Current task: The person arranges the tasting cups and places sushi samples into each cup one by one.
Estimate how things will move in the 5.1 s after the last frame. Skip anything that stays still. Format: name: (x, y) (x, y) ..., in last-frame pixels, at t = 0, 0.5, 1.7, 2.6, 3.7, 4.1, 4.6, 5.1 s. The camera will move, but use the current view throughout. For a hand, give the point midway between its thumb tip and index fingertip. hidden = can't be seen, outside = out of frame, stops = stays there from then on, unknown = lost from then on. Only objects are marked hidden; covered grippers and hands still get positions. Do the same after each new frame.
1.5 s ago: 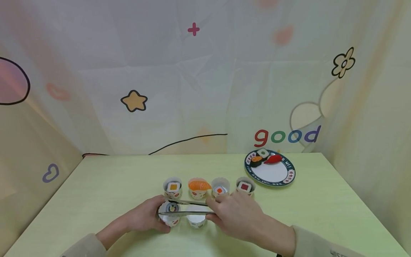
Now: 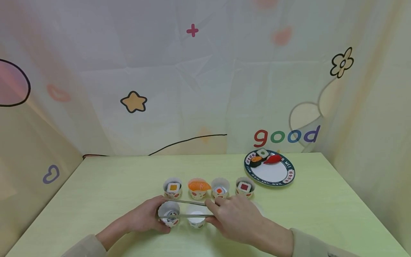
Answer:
metal tongs: (189, 209) (191, 204) (223, 182) (244, 176) (263, 166) (267, 165) (270, 165) (271, 165)
left hand: (177, 212) (178, 212) (181, 206) (195, 205) (200, 210) stops
right hand: (208, 207) (212, 203) (238, 189) (255, 182) (273, 174) (278, 174) (280, 171) (281, 171)

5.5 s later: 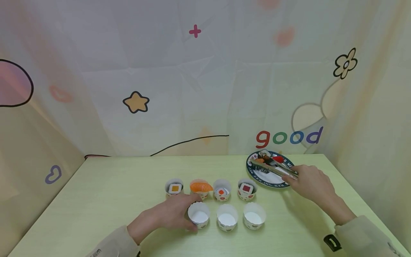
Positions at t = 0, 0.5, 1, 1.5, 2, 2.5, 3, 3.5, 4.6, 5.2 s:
metal tongs: (274, 166) (274, 171) (274, 170) (275, 169) (269, 170) (259, 174) (254, 178) (249, 183) (237, 196) (232, 203)
seaweed-wrapped sushi with orange topping: (260, 161) (260, 165) (260, 165) (260, 163) (251, 162) (239, 166) (233, 169) (226, 176) (212, 190) (207, 198)
right hand: (283, 173) (283, 176) (283, 176) (282, 175) (277, 176) (270, 179) (265, 183) (260, 188) (249, 200) (246, 203)

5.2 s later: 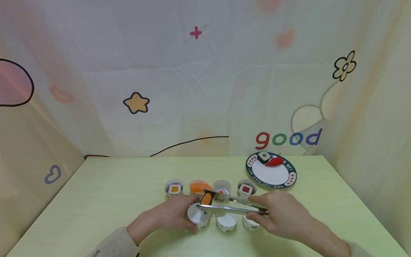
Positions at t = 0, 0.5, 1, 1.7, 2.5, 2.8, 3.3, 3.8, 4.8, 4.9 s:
metal tongs: (231, 203) (230, 206) (228, 211) (227, 212) (228, 211) (228, 211) (230, 210) (231, 207) (244, 189) (247, 188)
seaweed-wrapped sushi with orange topping: (207, 199) (203, 204) (200, 209) (200, 212) (198, 211) (198, 211) (198, 210) (199, 215) stops
right hand: (245, 204) (243, 207) (242, 209) (241, 209) (240, 207) (241, 207) (242, 208) (243, 205) (256, 192) (258, 192)

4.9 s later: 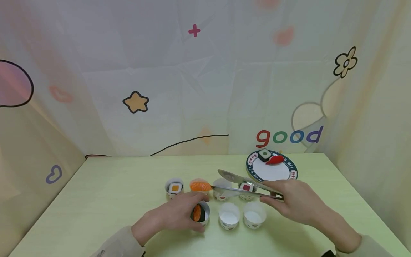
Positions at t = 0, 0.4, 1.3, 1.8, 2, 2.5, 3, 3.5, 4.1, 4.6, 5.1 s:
metal tongs: (247, 186) (254, 180) (268, 174) (275, 170) (278, 168) (286, 166) (292, 164) (293, 163) (295, 160) (292, 162) (292, 166)
left hand: (209, 208) (216, 208) (229, 207) (234, 209) (234, 209) stops
right hand: (258, 190) (264, 186) (275, 180) (283, 177) (286, 175) (295, 172) (303, 170) (302, 167) (304, 163) (302, 167) (301, 171)

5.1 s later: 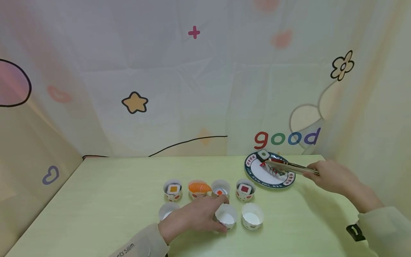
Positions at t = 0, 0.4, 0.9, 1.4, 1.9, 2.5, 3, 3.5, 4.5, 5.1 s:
metal tongs: (290, 167) (287, 168) (287, 168) (282, 171) (275, 177) (270, 186) (265, 195) (261, 202) (254, 207) (252, 208)
red nigiri sushi: (270, 163) (269, 163) (268, 163) (262, 164) (251, 169) (244, 179) (238, 189) (233, 198) (228, 209) (227, 211)
right hand: (298, 172) (298, 176) (298, 175) (294, 176) (288, 180) (285, 188) (281, 196) (279, 201) (271, 204) (268, 204)

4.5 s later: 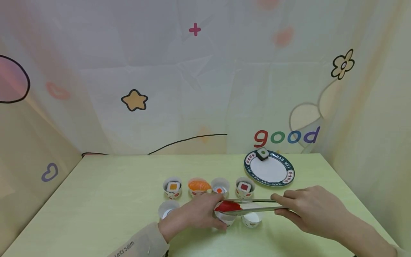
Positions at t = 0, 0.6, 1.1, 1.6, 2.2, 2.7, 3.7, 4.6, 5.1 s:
metal tongs: (254, 206) (252, 206) (254, 204) (263, 193) (267, 184) (272, 176) (278, 165) (281, 160) (280, 161)
left hand: (228, 209) (228, 211) (228, 211) (228, 210) (229, 209) (231, 208) (241, 207) (246, 207) (250, 205)
right hand: (270, 202) (268, 202) (271, 201) (276, 193) (281, 187) (284, 181) (289, 176) (292, 172) (289, 170)

